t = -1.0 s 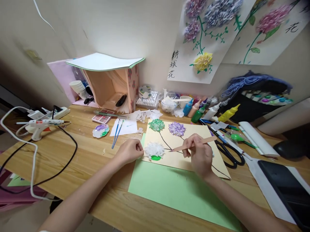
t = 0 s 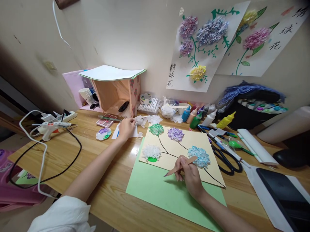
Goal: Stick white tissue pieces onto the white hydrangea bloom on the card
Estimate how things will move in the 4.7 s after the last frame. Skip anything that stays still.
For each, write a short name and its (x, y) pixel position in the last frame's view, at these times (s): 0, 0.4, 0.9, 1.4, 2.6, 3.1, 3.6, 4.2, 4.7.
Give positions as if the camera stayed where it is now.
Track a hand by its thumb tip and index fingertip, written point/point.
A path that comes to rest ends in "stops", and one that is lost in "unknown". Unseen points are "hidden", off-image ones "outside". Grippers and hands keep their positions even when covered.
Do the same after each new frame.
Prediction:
left hand: (135, 121)/(135, 122) (131, 123)/(133, 122) (133, 127)/(133, 126) (132, 132)/(134, 128) (135, 162)/(144, 153) unknown

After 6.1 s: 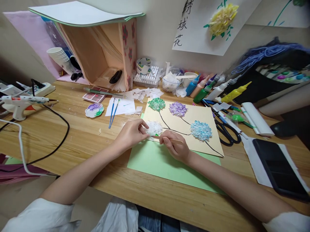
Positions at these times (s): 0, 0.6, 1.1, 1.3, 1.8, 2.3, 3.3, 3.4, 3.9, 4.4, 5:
flat wooden sculpting tool: (167, 139) (162, 132) (162, 129) (165, 138) (162, 135) (159, 129) (184, 135) (185, 135) (188, 141) (172, 143) (170, 140)
small white tissue piece: hidden hidden hidden hidden (138, 110) (138, 110) (135, 109) (135, 109) (156, 141) (154, 137) (157, 138)
left hand: (150, 136)/(148, 130) (140, 127)/(140, 128) (140, 127)/(140, 128) (140, 127)/(140, 128) (140, 127)/(140, 128) (140, 127)/(140, 128) (139, 108)/(139, 109) (139, 106)/(139, 108) (155, 136)/(153, 138) (152, 131)/(151, 133) (144, 120)/(146, 122)
right hand: (164, 137)/(159, 143) (158, 130)/(157, 138) (157, 125)/(156, 135) (161, 135)/(158, 142) (159, 132)/(156, 139) (155, 126)/(154, 135) (186, 129)/(178, 137) (187, 129)/(179, 137) (188, 138)/(178, 143) (169, 143)/(164, 145) (165, 141)/(160, 142)

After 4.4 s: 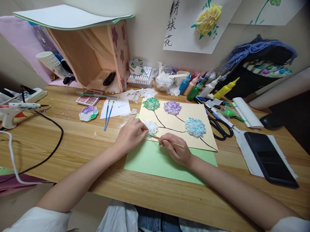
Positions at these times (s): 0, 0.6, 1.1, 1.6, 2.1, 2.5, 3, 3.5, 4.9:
flat wooden sculpting tool: (167, 141) (165, 139) (150, 121) (172, 129) (174, 136) (180, 138) (169, 138) (166, 136) (168, 142)
small white tissue piece: hidden hidden hidden (133, 112) (133, 111) (149, 140) (152, 135) (153, 134) hidden
left hand: (147, 131)/(146, 133) (139, 121)/(141, 122) (135, 124)/(137, 123) (134, 121)/(135, 123) (133, 113)/(133, 114) (148, 133)/(147, 136) (151, 132)/(150, 133) (137, 121)/(138, 120) (138, 124)/(138, 124)
right hand: (164, 141)/(159, 144) (160, 140)/(155, 141) (146, 120)/(147, 127) (170, 125)/(165, 135) (173, 133)/(166, 141) (181, 134)/(173, 140) (167, 136)/(162, 142) (163, 135)/(159, 139) (164, 139)/(162, 145)

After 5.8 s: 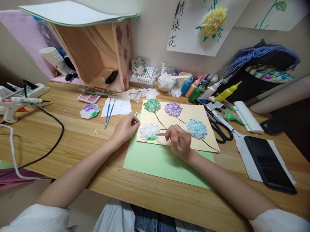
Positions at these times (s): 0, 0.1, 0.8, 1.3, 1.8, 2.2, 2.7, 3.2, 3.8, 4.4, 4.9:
flat wooden sculpting tool: (173, 135) (177, 137) (174, 138) (174, 137) (176, 139) (178, 145) (169, 141) (167, 140) (166, 128) (174, 134) (176, 137)
small white tissue piece: hidden hidden (124, 110) (129, 114) (136, 115) (154, 142) (154, 138) (155, 137) (155, 135) hidden hidden
left hand: (139, 124)/(139, 124) (139, 123)/(139, 124) (123, 111)/(122, 112) (128, 115)/(128, 111) (135, 117)/(133, 116) (152, 141)/(150, 141) (153, 135)/(152, 136) (155, 135)/(154, 135) (142, 123)/(142, 124) (131, 112)/(130, 115) (127, 112)/(125, 113)
right hand: (171, 130)/(166, 139) (174, 132)/(169, 140) (172, 134)/(167, 142) (172, 133)/(166, 141) (175, 136)/(168, 142) (175, 141)/(170, 147) (166, 138)/(163, 144) (164, 138)/(160, 143) (163, 125)/(161, 134) (171, 129)/(167, 139) (174, 132)/(169, 142)

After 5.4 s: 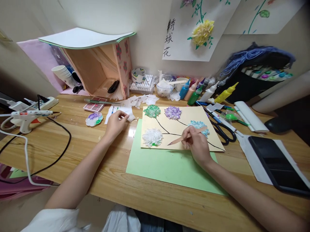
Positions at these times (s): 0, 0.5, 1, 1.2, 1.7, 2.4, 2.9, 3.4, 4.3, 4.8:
flat wooden sculpting tool: (187, 136) (189, 136) (182, 139) (181, 139) (176, 135) (180, 134) (180, 132) (179, 133) (176, 136) (174, 136)
small white tissue piece: (130, 118) (173, 141) (169, 136) (168, 133) hidden hidden hidden hidden hidden hidden
left hand: (129, 116)/(127, 117) (163, 141)/(161, 143) (159, 133)/(158, 133) (146, 127)/(147, 126) (143, 128)/(142, 126) stops
right hand: (190, 126)/(184, 137) (198, 126)/(190, 136) (182, 135)/(175, 142) (180, 135)/(174, 142) (174, 132)/(171, 143) (180, 127)/(176, 138) (180, 127)/(175, 137) (177, 128)/(173, 137) (175, 132)/(171, 143) (172, 131)/(170, 144)

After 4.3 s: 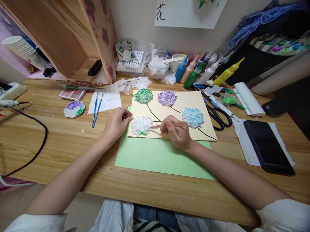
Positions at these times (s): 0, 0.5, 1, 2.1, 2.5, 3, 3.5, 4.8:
flat wooden sculpting tool: (168, 126) (166, 125) (176, 126) (183, 124) (179, 133) (168, 131) stops
small white tissue piece: hidden hidden hidden (147, 121) (153, 134) (151, 133) (150, 132) hidden
left hand: (132, 117)/(132, 117) (132, 118)/(131, 117) (130, 116)/(130, 117) (143, 119)/(141, 121) (149, 131)/(149, 131) (132, 113)/(132, 114) (128, 116)/(128, 117) (130, 118)/(129, 120)
right hand: (167, 121)/(163, 134) (163, 121)/(162, 135) (177, 120)/(170, 134) (190, 116)/(179, 127) (179, 128)/(173, 138) (166, 128)/(163, 137) (163, 127)/(160, 136) (162, 128)/(158, 136)

